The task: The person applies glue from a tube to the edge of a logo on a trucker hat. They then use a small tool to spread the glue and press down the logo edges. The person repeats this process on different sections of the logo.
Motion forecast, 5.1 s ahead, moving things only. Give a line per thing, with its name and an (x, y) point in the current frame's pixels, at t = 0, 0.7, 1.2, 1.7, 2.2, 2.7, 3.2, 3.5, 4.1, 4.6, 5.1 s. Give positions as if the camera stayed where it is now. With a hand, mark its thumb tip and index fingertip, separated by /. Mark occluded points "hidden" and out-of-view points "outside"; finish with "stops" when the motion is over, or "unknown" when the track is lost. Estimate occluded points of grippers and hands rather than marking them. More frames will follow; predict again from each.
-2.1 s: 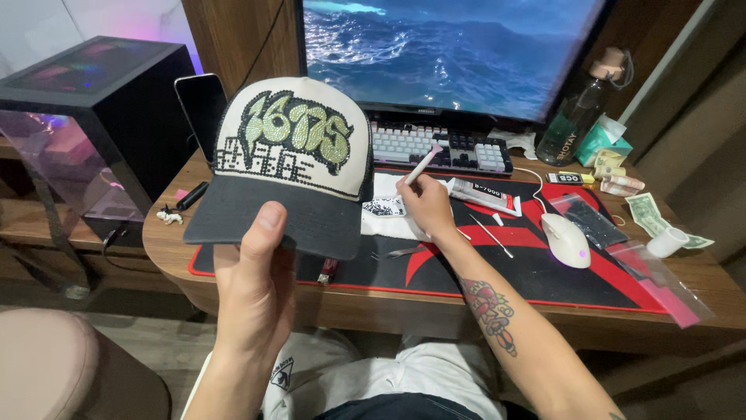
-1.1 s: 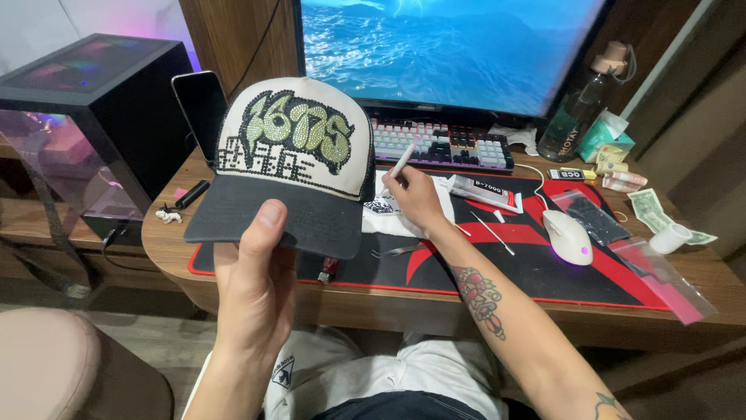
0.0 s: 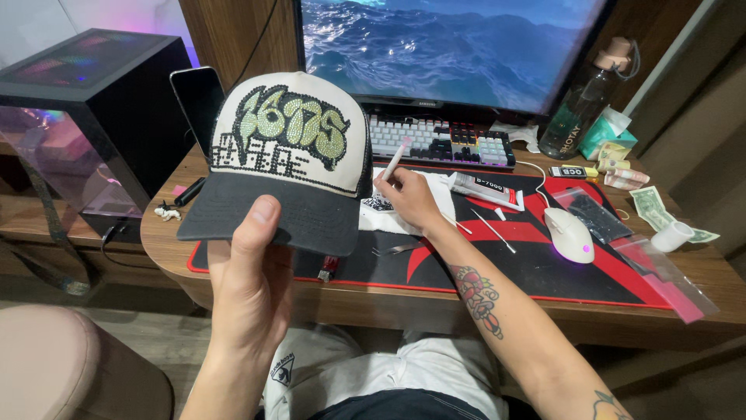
black and white rhinestone trucker hat: (280, 163) (286, 165) (283, 164) (282, 166) (292, 169) (289, 168) (288, 168) (288, 169) (287, 169) (291, 170) (294, 171)
white rhinestone picker pen with pink end: (394, 161) (391, 165) (406, 181) (417, 175) (430, 169) (444, 162) (433, 160) (435, 159) (440, 160) (422, 165) (430, 162)
small tray of black rhinestones: (378, 203) (378, 203) (380, 203) (384, 200) (387, 197) (397, 199) stops
right hand: (370, 177)/(372, 184) (372, 182)/(369, 185) (371, 197)/(400, 176) (361, 207)/(390, 175) (367, 211)/(394, 172) (417, 144)/(417, 139) (403, 167)/(401, 171) (407, 163)/(406, 169) (411, 162)/(407, 172) (392, 180)/(395, 188) (398, 171)/(398, 176)

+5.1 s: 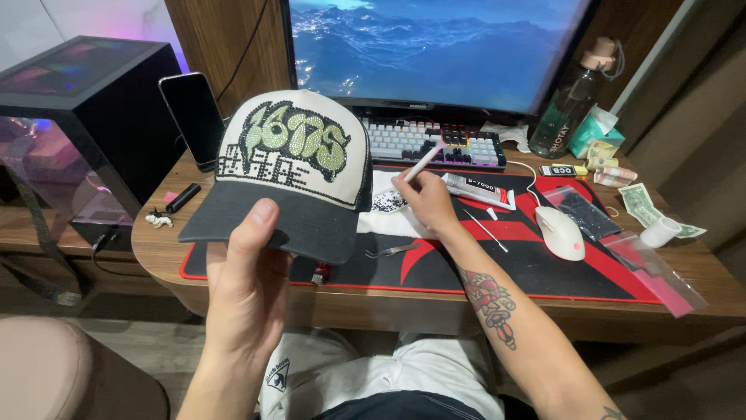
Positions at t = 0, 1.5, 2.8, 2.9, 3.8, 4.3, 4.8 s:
black and white rhinestone trucker hat: (283, 176) (397, 227) (396, 228) (397, 225) (387, 204) stops
white rhinestone picker pen with pink end: (421, 165) (564, 258) (568, 258) (581, 249) (531, 262) (527, 265) (525, 266)
left hand: (264, 210)/(245, 170) (470, 363)/(430, 245) (468, 363)/(431, 248) (464, 356)/(429, 245) (442, 319)/(417, 240) (445, 324)/(418, 237) (446, 325)/(417, 237)
right hand: (389, 174)/(390, 179) (466, 255)/(462, 259) (470, 255)/(466, 257) (484, 248)/(479, 253) (442, 245)/(441, 238) stops

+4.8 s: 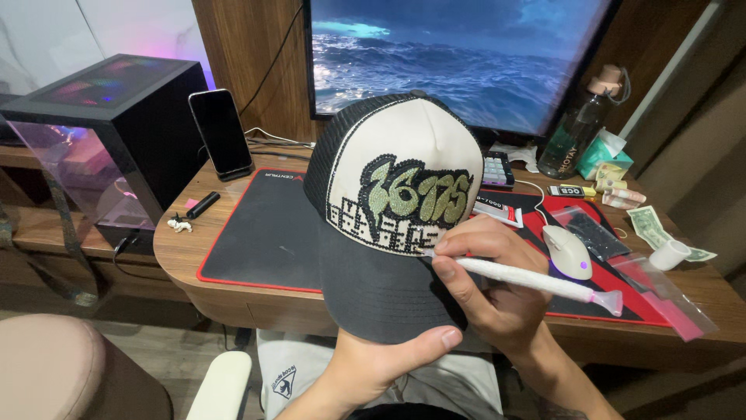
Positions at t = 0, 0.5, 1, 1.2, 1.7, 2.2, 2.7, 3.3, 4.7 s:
black and white rhinestone trucker hat: (394, 216) (393, 217) (393, 217) (393, 217) (362, 189) (334, 171) (268, 149) (281, 156) (395, 228)
white rhinestone picker pen with pink end: (525, 278) (524, 281) (526, 283) (525, 281) (560, 206) (483, 196) (429, 170) (426, 176) (550, 273)
left hand: (448, 332)/(423, 248) (448, 334)/(425, 251) (450, 336)/(424, 253) (450, 336)/(425, 251) (414, 299)/(394, 247) (381, 270)/(353, 224) (315, 240)/(274, 187) (325, 240)/(288, 191) (464, 342)/(434, 251)
right hand: (441, 257)/(444, 253) (443, 259)/(445, 254) (442, 264)/(444, 256) (442, 262)/(442, 256) (510, 188)/(508, 194) (445, 186)/(446, 185) (398, 180)/(402, 185) (398, 187)/(403, 194) (467, 252)/(463, 250)

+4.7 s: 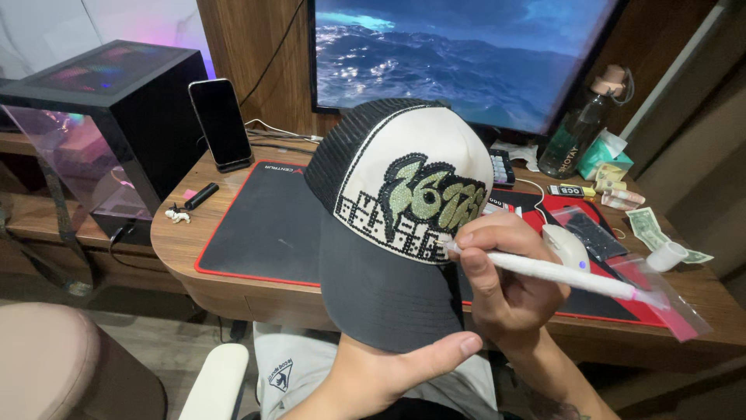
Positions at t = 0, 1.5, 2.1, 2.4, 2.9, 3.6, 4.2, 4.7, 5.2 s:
black and white rhinestone trucker hat: (399, 224) (400, 223) (400, 223) (398, 223) (405, 215) (320, 178) (324, 185) (343, 185) (349, 184)
white rhinestone picker pen with pink end: (556, 273) (558, 283) (557, 283) (554, 281) (584, 250) (444, 273) (424, 268) stops
left hand: (467, 341)/(438, 249) (469, 347)/(441, 250) (470, 347)/(436, 247) (468, 343)/(435, 248) (454, 323)/(431, 254) (389, 246)/(366, 208) (384, 246)/(367, 211) (373, 242)/(352, 197) (364, 241)/(350, 199)
right hand: (472, 250)/(467, 249) (474, 256)/(469, 253) (472, 256)/(467, 252) (469, 253)/(464, 250) (516, 228)/(513, 223) (407, 245)/(388, 229) (391, 260)/(384, 235) (391, 260)/(388, 239) (392, 261)/(390, 242)

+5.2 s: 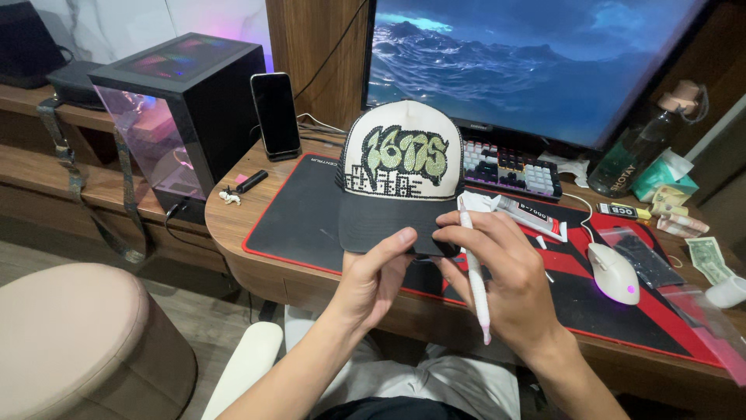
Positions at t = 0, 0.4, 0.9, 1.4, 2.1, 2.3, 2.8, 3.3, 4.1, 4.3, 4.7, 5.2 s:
black and white rhinestone trucker hat: (401, 178) (389, 173) (385, 169) (382, 171) (373, 173) (371, 173) (378, 174) (386, 173) (338, 147) (327, 139) (338, 145) (366, 158)
white rhinestone picker pen with pink end: (474, 271) (471, 279) (481, 284) (486, 279) (509, 253) (548, 233) (554, 202) (542, 201) (535, 210) (545, 215) (539, 236) (528, 249)
B-7000 glue tube: (529, 218) (529, 218) (529, 218) (529, 218) (529, 218) (529, 218) (529, 218) (529, 218) (529, 218) (529, 218) (529, 218) (543, 204)
left hand: (410, 235)/(399, 193) (440, 260)/(427, 213) (456, 281)/(442, 233) (434, 262)/(435, 226) (407, 233)/(388, 192) (405, 232)/(384, 193) (412, 242)/(390, 198) (418, 250)/(401, 206) (354, 203)/(330, 171) (339, 200)/(321, 162) (340, 205)/(334, 169) (362, 197)/(350, 157)
right hand: (437, 258)/(437, 239) (438, 264)/(439, 244) (460, 268)/(455, 253) (456, 253)/(462, 248) (452, 254)/(471, 219) (519, 208)/(518, 181) (523, 184)/(506, 177) (506, 195)/(503, 197) (502, 203)/(502, 190) (518, 205)/(510, 195) (544, 236)/(523, 223) (506, 220)/(501, 194)

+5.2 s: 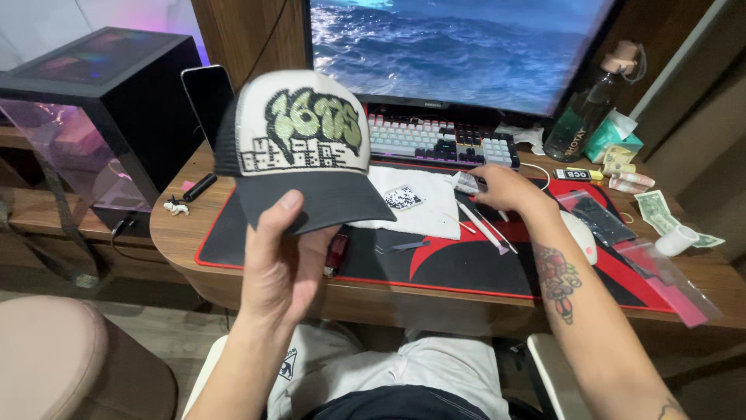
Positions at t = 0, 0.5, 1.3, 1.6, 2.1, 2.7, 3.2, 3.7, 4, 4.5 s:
black and white rhinestone trucker hat: (303, 153) (359, 202) (385, 212) (381, 210) (378, 202) (404, 214) (413, 221) (419, 229) (410, 228) (397, 229)
B-7000 glue tube: (480, 186) (543, 146) (549, 218) (595, 173) (654, 208) (643, 251) (637, 303) (661, 354) (648, 364) (628, 349)
left hand: (303, 195)/(287, 153) (386, 259)/(372, 213) (428, 319)/(417, 249) (429, 306)/(416, 246) (414, 297)/(400, 236) (435, 323)/(432, 246) (466, 356)/(455, 258) (476, 371)/(456, 248) (483, 374)/(458, 252) (481, 368)/(451, 257)
right hand: (467, 197)/(460, 171) (556, 130)/(592, 95) (570, 260)/(566, 151) (545, 244)/(579, 123) (590, 178)/(645, 111) (499, 236)/(507, 190) (486, 273)/(504, 231) (481, 298)/(510, 257) (473, 305)/(502, 266) (467, 301)/(492, 261)

